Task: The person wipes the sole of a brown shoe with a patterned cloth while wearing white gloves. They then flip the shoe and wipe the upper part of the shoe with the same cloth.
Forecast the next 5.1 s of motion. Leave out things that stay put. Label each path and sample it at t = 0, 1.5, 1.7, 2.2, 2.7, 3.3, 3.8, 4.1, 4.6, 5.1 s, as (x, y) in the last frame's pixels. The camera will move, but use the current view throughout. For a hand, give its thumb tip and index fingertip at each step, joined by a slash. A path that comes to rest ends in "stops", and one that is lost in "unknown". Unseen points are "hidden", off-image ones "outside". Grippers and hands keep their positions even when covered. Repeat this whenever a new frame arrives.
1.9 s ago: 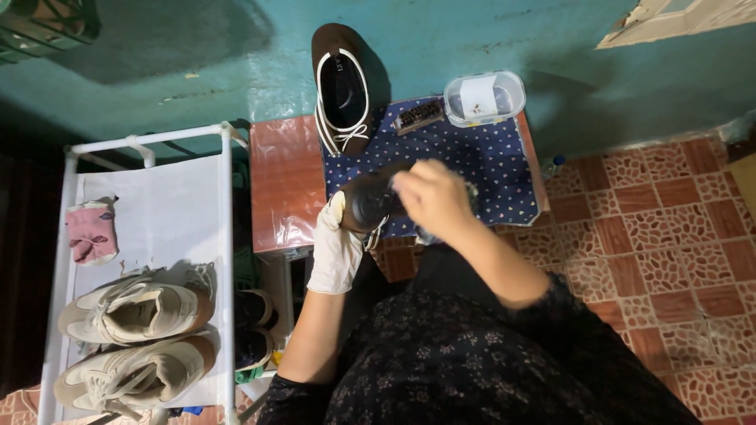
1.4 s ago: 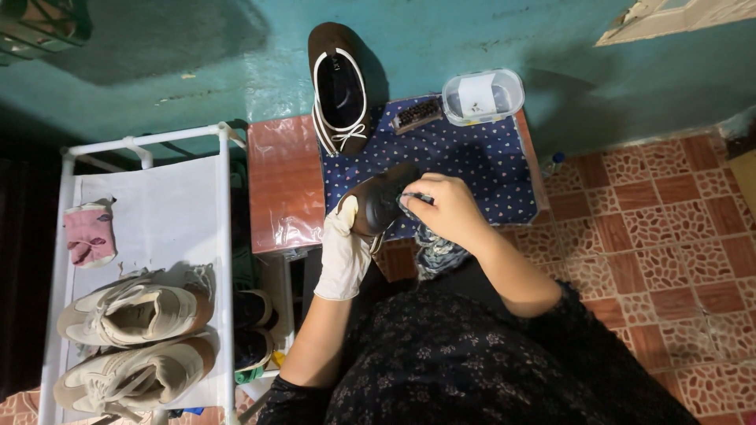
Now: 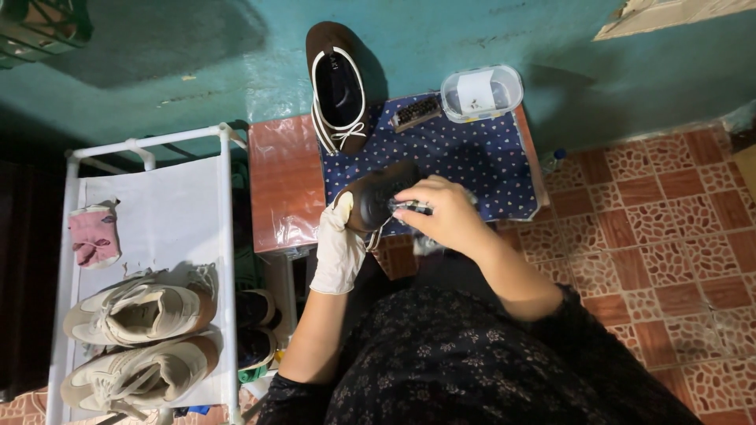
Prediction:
brown shoe with black sole: (374, 196) (375, 198) (377, 199) (380, 195) (379, 192) (380, 193) (387, 197) (384, 199) (388, 195) (390, 195)
blue and white patterned cloth: (428, 240) (473, 197) (423, 225) (435, 247) (437, 262) (478, 180) (465, 197) (487, 184) (480, 182) (474, 186)
left hand: (354, 187)/(360, 182) (364, 184)/(372, 180) (366, 183)/(371, 179) (361, 185)/(367, 180) (363, 178)/(366, 175) (366, 181)/(371, 178) (367, 181)/(373, 183) (368, 183)/(376, 185) (365, 184)/(371, 183) (371, 178)/(375, 183)
right hand: (400, 213)/(396, 199) (397, 191)/(394, 189) (400, 183)/(397, 177) (406, 200)/(402, 195) (397, 233)/(390, 230) (407, 205)/(399, 204) (407, 224)/(406, 231) (408, 198)/(406, 204) (413, 202)/(410, 211) (403, 213)/(399, 226)

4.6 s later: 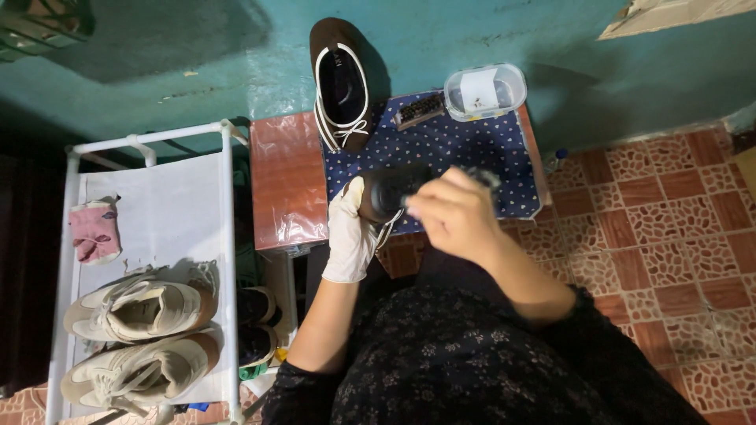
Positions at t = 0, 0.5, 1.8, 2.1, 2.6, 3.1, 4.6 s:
blue and white patterned cloth: (482, 181) (476, 184) (492, 183) (474, 183) (490, 186) (486, 190) (483, 197)
left hand: (366, 181)/(372, 181) (371, 175)/(376, 181) (401, 219)/(383, 185) (401, 218)/(388, 196) (402, 218)/(389, 199) (399, 216)/(387, 201) (395, 224)/(371, 194)
right hand: (414, 200)/(411, 209) (405, 211)/(400, 224) (414, 189)/(400, 196) (408, 203)/(391, 212) (414, 187)/(402, 199) (410, 184)/(399, 192) (423, 209)/(410, 212)

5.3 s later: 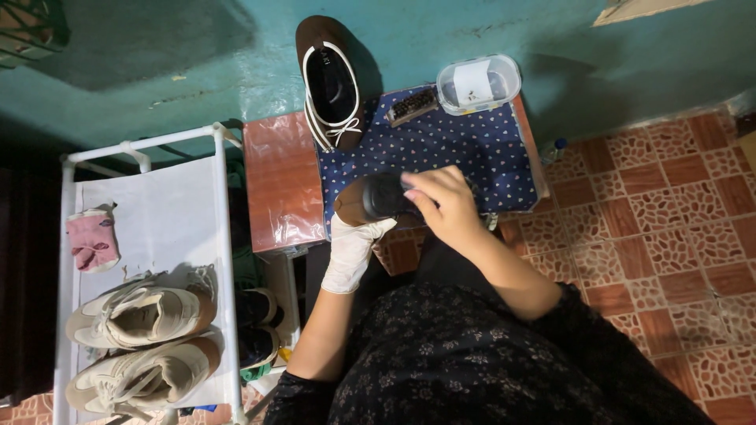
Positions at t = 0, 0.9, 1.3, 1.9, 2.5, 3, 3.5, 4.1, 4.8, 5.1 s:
brown shoe with black sole: (378, 198) (381, 199) (381, 200) (385, 200) (380, 187) stops
blue and white patterned cloth: (484, 217) (441, 233) (442, 236) (432, 241) (497, 197) (494, 172) (489, 173) (448, 199) (427, 201) (487, 174)
left hand: (399, 219)/(368, 187) (412, 218)/(381, 184) (418, 217)/(386, 184) (412, 225)/(385, 195) (392, 202)/(363, 172) (404, 207)/(378, 170) (406, 210)/(378, 176) (400, 203)/(371, 172) (408, 204)/(378, 167) (406, 203)/(379, 165)
right hand: (409, 191)/(402, 176) (413, 185)/(413, 180) (419, 194)/(416, 189) (419, 198)/(416, 191) (422, 195)/(415, 187) (416, 180)/(412, 191) (423, 184)/(426, 199) (419, 192)/(440, 199) (402, 204)/(421, 203) (416, 183)/(423, 190)

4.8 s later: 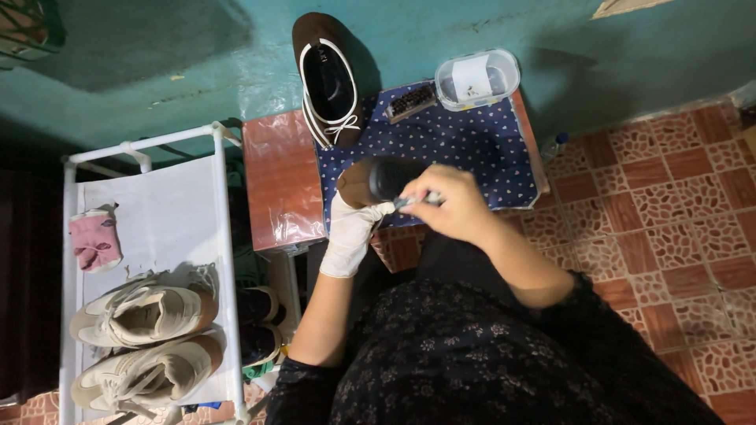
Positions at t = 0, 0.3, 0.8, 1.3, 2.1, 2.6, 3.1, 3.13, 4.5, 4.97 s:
blue and white patterned cloth: (425, 201) (485, 173) (495, 172) (477, 150) (472, 152) (479, 161) (435, 177) (435, 176) (452, 210) (454, 232)
left hand: (407, 203)/(377, 167) (405, 203)/(378, 165) (396, 202)/(369, 168) (407, 207)/(382, 170) (406, 205)/(382, 173) (408, 202)/(381, 169) (408, 204)/(380, 169) (408, 205)/(381, 170) (417, 208)/(390, 177) (423, 205)/(402, 180)
right hand: (401, 204)/(420, 203) (414, 183)/(422, 190) (422, 174)/(435, 173) (410, 173)/(415, 193) (406, 180)/(410, 195) (431, 177)/(435, 193) (416, 178)/(428, 165) (416, 177)/(428, 164) (424, 181)/(430, 165) (420, 205)/(425, 182)

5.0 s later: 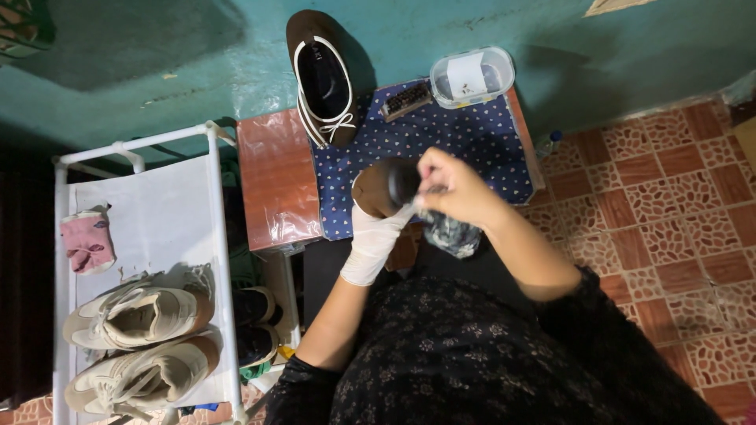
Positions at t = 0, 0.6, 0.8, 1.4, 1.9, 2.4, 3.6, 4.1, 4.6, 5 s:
brown shoe with black sole: (386, 188) (374, 182) (373, 183) (372, 179) (366, 185) (369, 189) (368, 186) (373, 186) stops
blue and white patterned cloth: (449, 231) (443, 216) (440, 212) (424, 233) (428, 235) (379, 222) (469, 206) (443, 228) (420, 238) (440, 239)
left hand: (418, 205)/(396, 180) (395, 192)/(376, 174) (396, 196)/(371, 172) (401, 191)/(378, 169) (400, 191)/(376, 167) (381, 206)/(356, 176) (401, 206)/(383, 180) (402, 213)/(390, 195) (402, 200)/(394, 182) (402, 203)/(396, 187)
right hand: (415, 205)/(419, 182) (417, 177)/(423, 153) (427, 172)/(425, 152) (401, 196)/(393, 198) (392, 172)/(385, 172) (377, 212)/(372, 215) (406, 177)/(397, 174) (413, 176)/(405, 175) (414, 192)/(410, 188) (422, 180)/(415, 181)

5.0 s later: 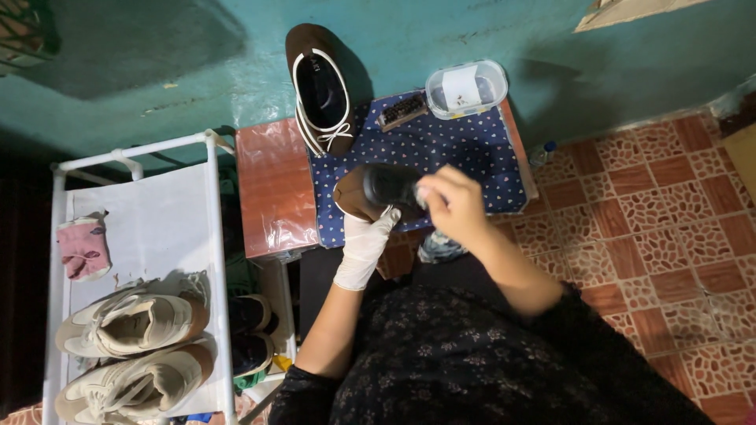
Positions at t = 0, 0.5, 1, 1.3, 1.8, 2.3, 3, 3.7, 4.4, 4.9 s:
brown shoe with black sole: (379, 192) (379, 192) (368, 196) (372, 195) (372, 201) (364, 202) (368, 203) stops
blue and white patterned cloth: (439, 244) (420, 251) (466, 207) (447, 230) (439, 236) (416, 247) (461, 219) (420, 241) (430, 237) (424, 232)
left hand: (403, 209)/(397, 193) (403, 209)/(390, 186) (401, 213)/(378, 183) (389, 208)/(367, 184) (388, 215)/(367, 192) (384, 218)/(365, 195) (392, 218)/(380, 196) (397, 220)/(387, 198) (401, 220)/(391, 199) (400, 225)/(389, 204)
right hand: (422, 187)/(416, 187) (401, 211)/(396, 213) (403, 197)/(398, 184) (432, 176)/(425, 163) (434, 185)/(429, 174) (407, 203)/(398, 190) (412, 195)/(403, 193) (407, 197)/(401, 189) (409, 192)/(401, 186) (399, 192)/(401, 179)

